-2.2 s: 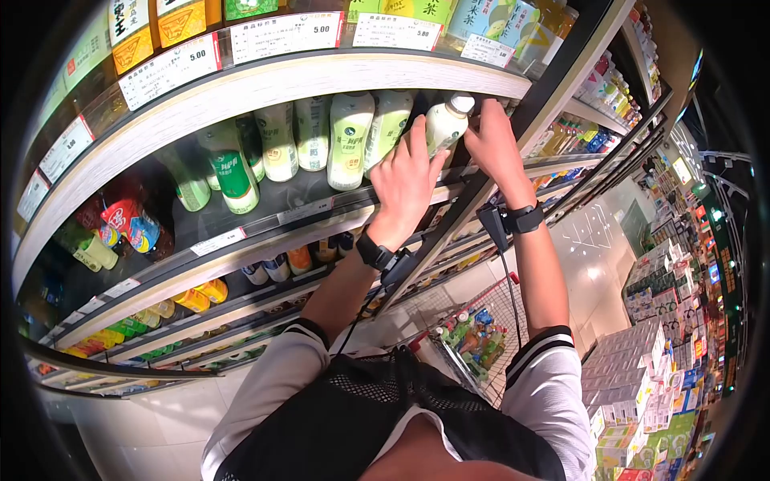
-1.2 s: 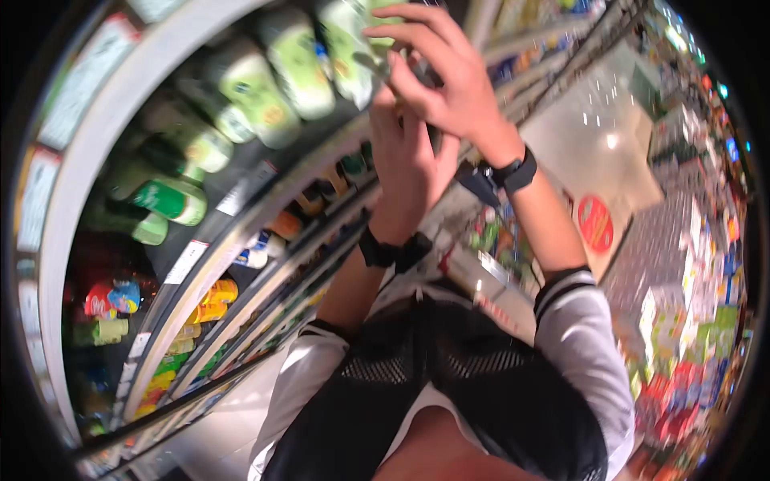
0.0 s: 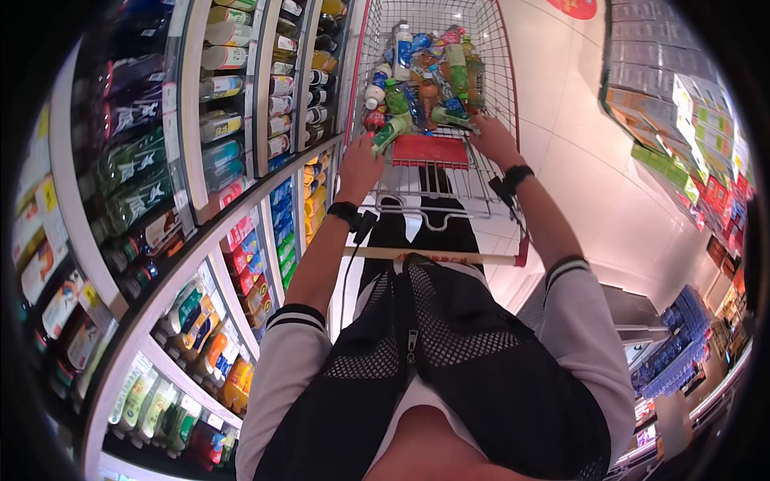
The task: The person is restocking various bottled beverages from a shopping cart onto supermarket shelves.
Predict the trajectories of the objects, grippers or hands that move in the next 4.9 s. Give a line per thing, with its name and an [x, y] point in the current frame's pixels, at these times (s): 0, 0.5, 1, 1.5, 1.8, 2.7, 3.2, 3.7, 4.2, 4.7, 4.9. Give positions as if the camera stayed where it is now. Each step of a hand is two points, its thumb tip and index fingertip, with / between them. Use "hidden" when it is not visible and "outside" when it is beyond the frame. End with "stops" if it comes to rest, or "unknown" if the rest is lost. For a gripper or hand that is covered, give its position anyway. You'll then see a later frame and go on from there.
green-label milk tea bottle: [390, 132] [393, 131] [394, 139] [281, 321] [238, 418] [177, 429] [173, 419] [169, 409] [167, 402] stops
green-label milk tea bottle: [452, 118] [452, 117] [454, 125] [358, 302] [267, 445] [181, 445] [167, 422] stops
left hand: [378, 155]/[372, 143] [387, 148]/[388, 128] [395, 163]/[374, 136] [290, 396]/[262, 403] [275, 470]/outside [217, 474]/outside [213, 472]/[211, 480] [210, 466]/[206, 476] [212, 461]/[208, 465] [295, 367]/[291, 368] [312, 336]/[303, 328]
right hand: [473, 135]/[472, 123] [471, 132]/[474, 116] [459, 146]/[472, 132] [375, 351]/[375, 336] [289, 477]/outside [213, 473]/[197, 480] [194, 459]/[182, 456] [193, 458]/[185, 464] [214, 462]/[207, 470] [358, 311]/[353, 307] [407, 283]/[410, 268]

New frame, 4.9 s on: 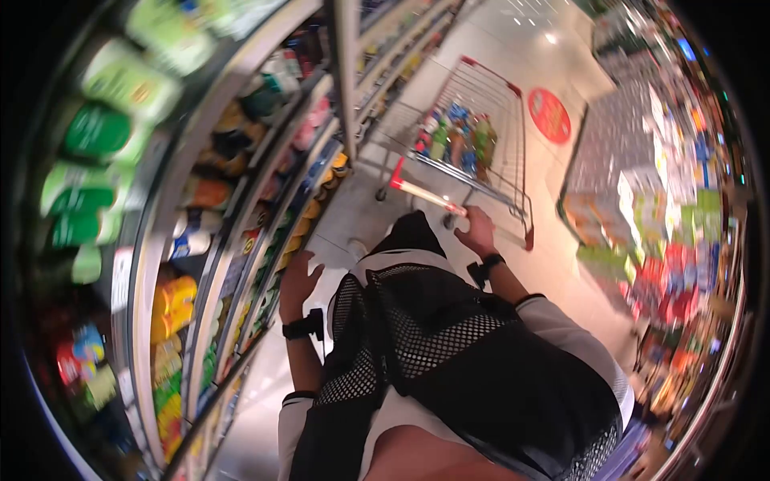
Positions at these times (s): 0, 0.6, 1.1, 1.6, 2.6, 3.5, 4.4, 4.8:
red-trimmed wire shopping cart: [463, 138] [474, 145] [453, 157] stops
blue-label milk tea bottle: [445, 116] [445, 116] [445, 116] [441, 123] [479, 108] [220, 377] [73, 342] [62, 320]
blue-label milk tea bottle: [465, 107] [465, 107] [465, 107] [450, 119] [491, 135] [355, 183] [70, 285] [67, 276]
left hand: [321, 264]/[313, 253] [436, 173]/[432, 166] [453, 135]/[450, 127] [438, 141]/[435, 124] [484, 125]/[468, 109] [244, 411]/[185, 417] [70, 385]/[65, 405] [54, 358]/[56, 376]
right hand: [456, 223]/[463, 209] [480, 214]/[481, 205] [473, 121]/[473, 121] [443, 123]/[452, 125] [479, 137]/[490, 132] [329, 232]/[340, 180] [95, 361]/[45, 317] [87, 339]/[37, 303]

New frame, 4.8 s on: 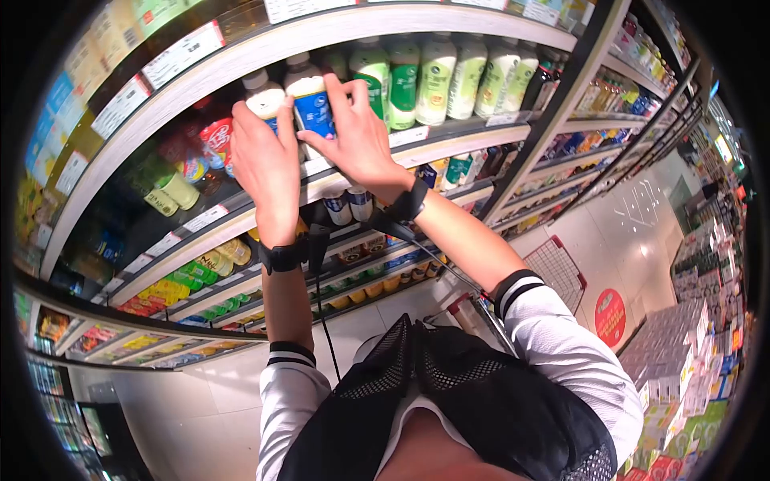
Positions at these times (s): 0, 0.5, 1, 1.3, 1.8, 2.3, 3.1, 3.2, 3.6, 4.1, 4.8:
red-trimmed wire shopping cart: [529, 295] [529, 295] [528, 308] [528, 306] [511, 317] [525, 313] [517, 308] [515, 308] [508, 316] [482, 329] [473, 328]
blue-label milk tea bottle: [267, 114] [287, 119] stops
left hand: [291, 101]/[251, 107] [335, 135]/[300, 109] [374, 146]/[352, 137] [446, 236]/[452, 227] [365, 328]/[363, 327] [364, 370]/[359, 372] [368, 371]/[365, 370] [365, 377]/[362, 375] [391, 332]/[390, 341] [401, 323]/[396, 325] [386, 311]/[382, 317]
right hand: [306, 137]/[329, 78] [422, 198]/[425, 176] [512, 318]/[518, 309] [502, 337]/[517, 324] [500, 360]/[520, 350] [501, 367]/[515, 352] [506, 354]/[518, 343] [505, 356]/[518, 347] [493, 365]/[501, 361] [450, 379]/[457, 374] [435, 376]/[441, 370]

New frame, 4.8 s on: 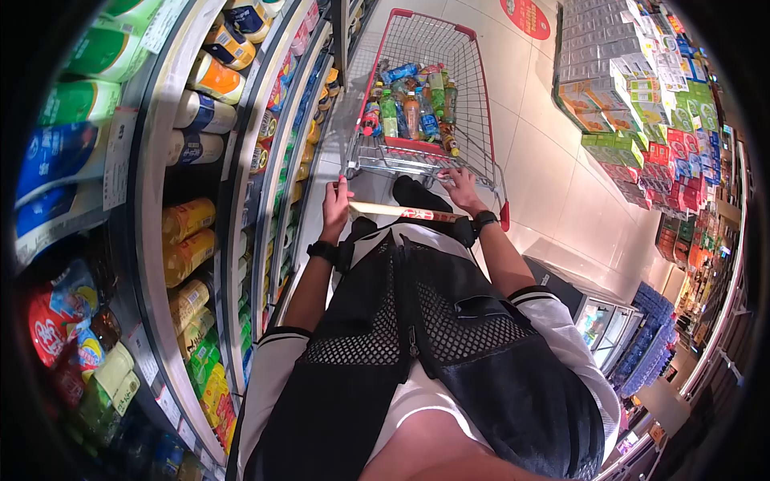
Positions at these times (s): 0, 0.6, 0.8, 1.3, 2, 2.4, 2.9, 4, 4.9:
red-label iced tea bottle: [371, 118] [371, 118] [371, 118] [371, 118] [386, 100] [399, 107] [364, 205] outside [113, 429]
red-label iced tea bottle: hidden [437, 64] [437, 64] [427, 72] [431, 63] [436, 85] [465, 115] [130, 475] [89, 375]
left hand: [342, 179]/[343, 185] [391, 117]/[386, 108] [388, 126]/[378, 121] [365, 114]/[362, 124] [383, 105]/[388, 111] [398, 111]/[399, 125] [373, 229]/[344, 209] outside [143, 459]/[132, 480]
right hand: [440, 184]/[439, 174] [469, 111]/[466, 111] [448, 80]/[448, 77] [433, 62]/[443, 61] [424, 62]/[435, 56] [430, 83]/[437, 77] [468, 111]/[476, 101] unknown

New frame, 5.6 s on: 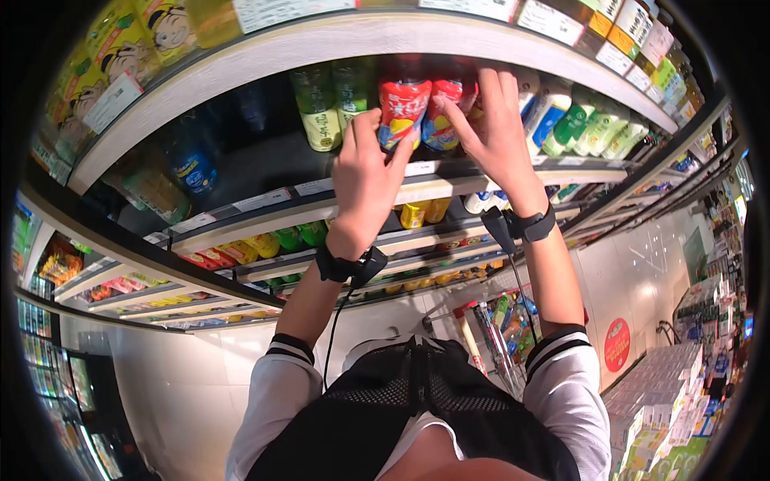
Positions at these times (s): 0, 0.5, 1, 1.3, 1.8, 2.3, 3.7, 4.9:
red-trimmed wire shopping cart: [505, 327] [505, 327] [536, 325] [545, 316] [531, 321] stops
green plum tea bottle: [508, 308] [508, 308] [508, 308] [508, 308] [508, 308] [505, 307] [412, 291] [296, 125]
green plum tea bottle: hidden hidden [546, 327] [546, 327] [550, 323] [545, 325] [508, 274] [355, 154]
left hand: [413, 136]/[380, 112] [478, 227]/[481, 222] [512, 317]/[514, 311] [530, 315]/[529, 312] [521, 310]/[513, 303] [511, 314]/[498, 306] [416, 310]/[402, 249] [299, 151]/[271, 137]
right hand: [443, 102]/[467, 64] [577, 282]/[577, 278] [514, 378]/[511, 381] [561, 353]/[560, 354] [547, 319]/[554, 322] [544, 319]/[552, 325] [520, 308]/[482, 276] [324, 166]/[338, 97]

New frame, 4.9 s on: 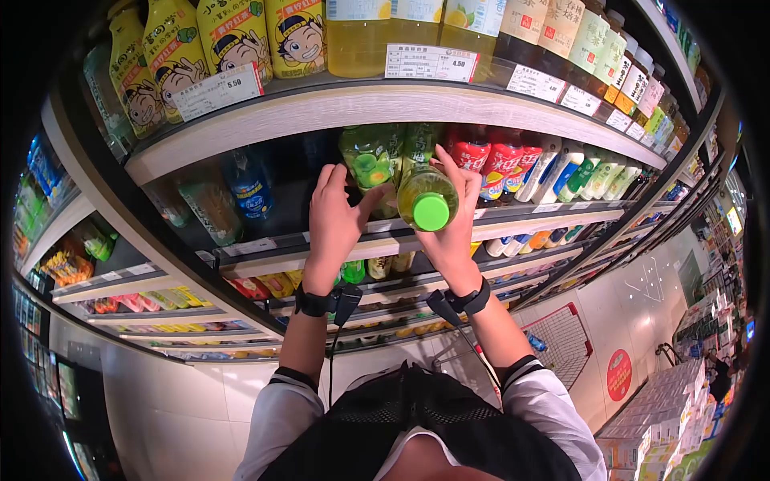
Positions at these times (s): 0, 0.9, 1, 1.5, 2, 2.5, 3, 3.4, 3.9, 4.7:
red-trimmed wire shopping cart: [541, 349] [541, 349] [541, 349] [541, 349] [541, 349] [535, 359] [548, 353] [565, 347] [536, 365] [536, 365]
green plum tea bottle: [428, 198] [422, 166] [422, 168] [425, 172] [425, 172] [425, 172] [425, 172] hidden hidden hidden
left hand: [388, 190]/[358, 173] [390, 186]/[361, 160] [390, 187]/[362, 159] [398, 190]/[367, 162] [434, 291]/[434, 283] [438, 318]/[440, 316] [508, 346]/[510, 344] [549, 331]/[550, 330] [548, 346]/[550, 345] [527, 355]/[531, 356]
right hand: [412, 205]/[442, 150] [412, 190]/[450, 154] [413, 187]/[451, 149] [425, 201]/[422, 185] [507, 331]/[520, 317] [496, 397]/[513, 393] [522, 393]/[522, 393] [569, 375]/[566, 373] [548, 366]/[549, 368] [527, 376]/[538, 377]

